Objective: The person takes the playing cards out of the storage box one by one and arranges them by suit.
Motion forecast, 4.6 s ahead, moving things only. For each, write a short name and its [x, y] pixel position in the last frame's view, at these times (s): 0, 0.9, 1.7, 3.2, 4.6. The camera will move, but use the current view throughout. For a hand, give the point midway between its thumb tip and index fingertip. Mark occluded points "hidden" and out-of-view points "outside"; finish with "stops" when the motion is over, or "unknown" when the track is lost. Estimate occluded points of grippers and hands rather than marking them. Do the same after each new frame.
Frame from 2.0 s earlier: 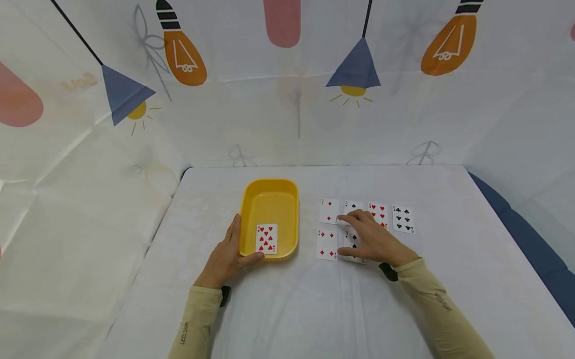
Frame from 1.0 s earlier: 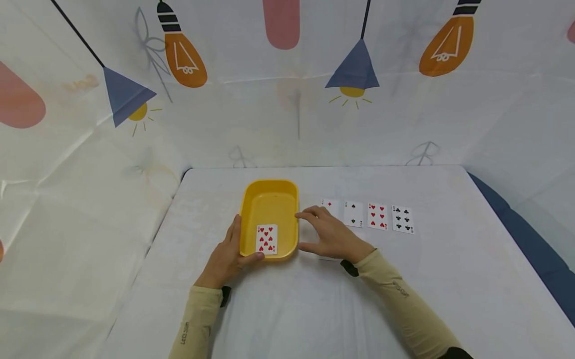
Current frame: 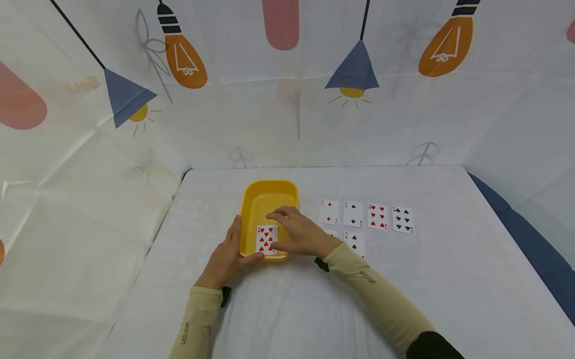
eight of hearts playing card: [267, 239] [267, 240] [266, 239] [264, 230] [309, 221]
right hand: [269, 234] [259, 238] [260, 243] [258, 231] [305, 222]

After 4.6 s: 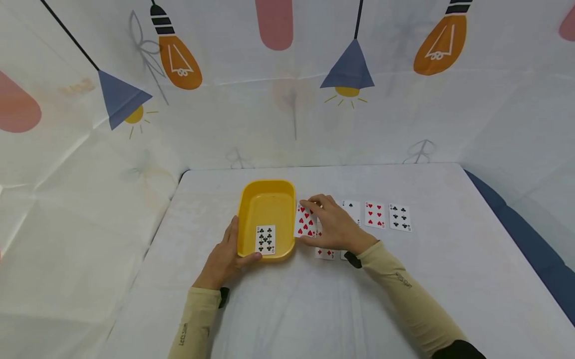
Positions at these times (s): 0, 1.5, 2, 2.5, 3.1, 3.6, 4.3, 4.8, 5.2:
eight of hearts playing card: [305, 220] [376, 244] stops
right hand: [302, 222] [375, 247] [377, 251] [375, 249] [351, 238] [317, 234] [277, 237] [265, 235] [262, 237]

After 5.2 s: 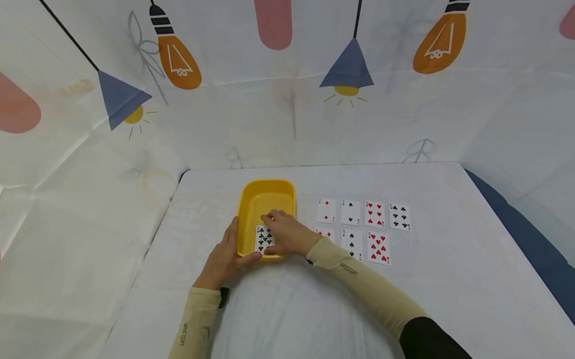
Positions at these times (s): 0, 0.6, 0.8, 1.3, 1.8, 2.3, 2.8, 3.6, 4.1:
eight of clubs playing card: [265, 239] [265, 239] [265, 240] [265, 239] [260, 237] [262, 232] [272, 234] [297, 231] [322, 236]
right hand: [262, 237] [261, 241] [262, 242] [261, 243] [256, 242] [258, 236] [268, 236] [294, 234] [322, 239]

